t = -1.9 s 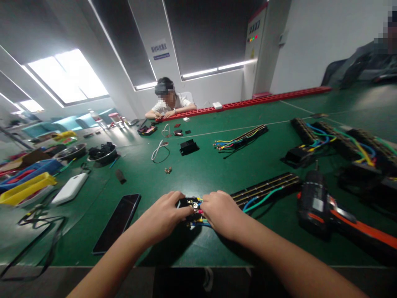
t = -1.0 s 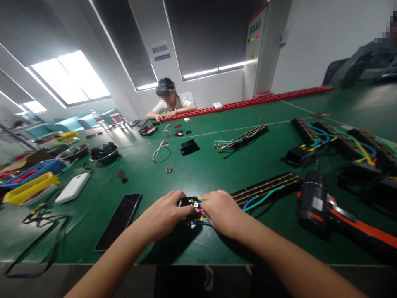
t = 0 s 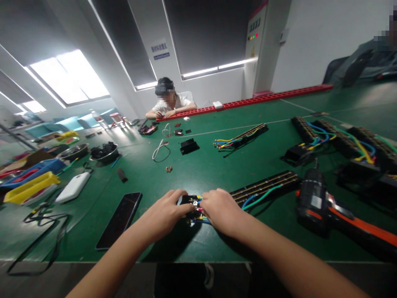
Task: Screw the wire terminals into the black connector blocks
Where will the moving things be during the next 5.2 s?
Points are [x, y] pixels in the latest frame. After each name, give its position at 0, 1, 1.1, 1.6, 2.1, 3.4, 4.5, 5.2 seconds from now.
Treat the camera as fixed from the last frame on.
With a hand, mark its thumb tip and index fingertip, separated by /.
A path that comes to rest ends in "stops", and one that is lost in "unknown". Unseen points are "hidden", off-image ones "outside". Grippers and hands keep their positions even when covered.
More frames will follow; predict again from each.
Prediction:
black and orange cordless drill: [333, 212] [336, 214] [337, 212] [344, 214] [316, 204] [217, 208] [183, 181] [318, 169]
left hand: [183, 211]/[196, 210] [183, 212]/[197, 208] [184, 212]/[198, 209] [184, 213]/[199, 208] [184, 212]/[198, 209] [184, 214]/[184, 197] stops
right hand: [202, 206]/[204, 212] [340, 216]/[333, 190] [348, 226]/[330, 195] [345, 217]/[323, 181] [282, 198]/[292, 210] [195, 221]/[194, 210] [178, 207]/[187, 195] [295, 175]/[267, 156]

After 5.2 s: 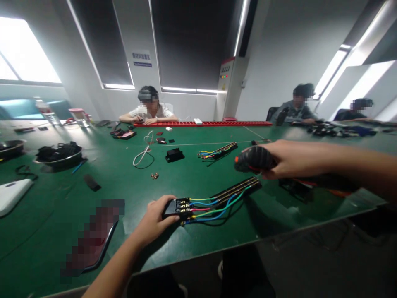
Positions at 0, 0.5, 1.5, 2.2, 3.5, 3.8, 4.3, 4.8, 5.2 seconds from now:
black and orange cordless drill: [276, 167] [280, 181] [284, 196] [284, 196] [284, 196] [284, 196] [284, 196] [282, 194] [281, 193]
black strip with colored wires: [230, 194] [230, 194] [236, 191] [236, 185] [234, 186] [235, 187] [238, 189] [228, 196] [228, 196]

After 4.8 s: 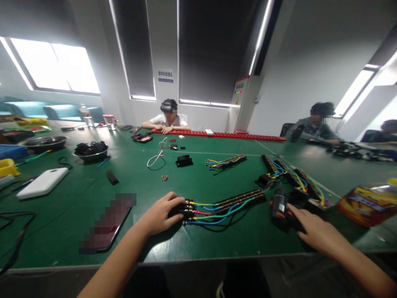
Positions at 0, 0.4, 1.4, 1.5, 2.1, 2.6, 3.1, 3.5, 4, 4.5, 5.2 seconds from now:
black and orange cordless drill: [291, 214] [291, 213] [237, 192] [237, 193] [223, 175] [215, 171] [210, 165] [208, 165] [208, 166] [290, 193] [289, 217]
left hand: [181, 216]/[187, 203] [181, 216]/[187, 203] [181, 216]/[187, 203] [181, 216]/[187, 203] [181, 216]/[188, 203] [182, 216]/[187, 203] [179, 215]/[179, 202] [179, 215]/[180, 203] [179, 216]/[179, 203] [179, 215]/[179, 202] [179, 213]/[179, 199]

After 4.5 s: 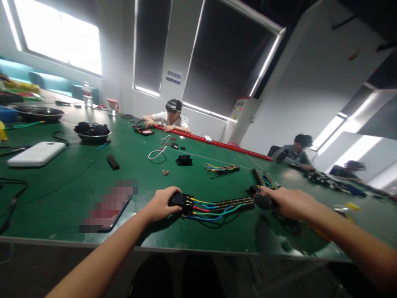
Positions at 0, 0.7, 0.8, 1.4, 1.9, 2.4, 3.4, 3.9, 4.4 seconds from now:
black and orange cordless drill: [279, 202] [273, 224] stops
right hand: [277, 204]/[261, 190] [271, 225]/[266, 206] [272, 224]/[266, 206] [202, 219]/[203, 223] [211, 209]/[208, 214] [207, 203]/[206, 208] [204, 206]/[204, 210] stops

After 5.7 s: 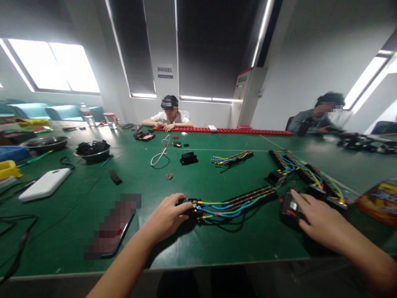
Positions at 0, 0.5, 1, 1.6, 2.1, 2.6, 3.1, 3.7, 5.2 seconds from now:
black and orange cordless drill: [306, 217] [309, 217] [306, 167] [242, 195] [244, 197] [242, 194] [242, 194] [231, 187] [213, 175]
left hand: [184, 214]/[193, 206] [184, 214]/[193, 206] [185, 215]/[193, 207] [186, 215]/[195, 207] [187, 215]/[195, 206] [187, 215]/[195, 207] [187, 215]/[195, 206] [186, 215]/[195, 207] [186, 217]/[186, 195]
right hand: [298, 215]/[290, 193] [306, 217]/[298, 197] [320, 159]/[287, 157] [242, 186]/[228, 194] [240, 193]/[232, 191] [238, 188]/[230, 182] [238, 190]/[229, 179] [227, 185]/[224, 177] [203, 191]/[206, 186]

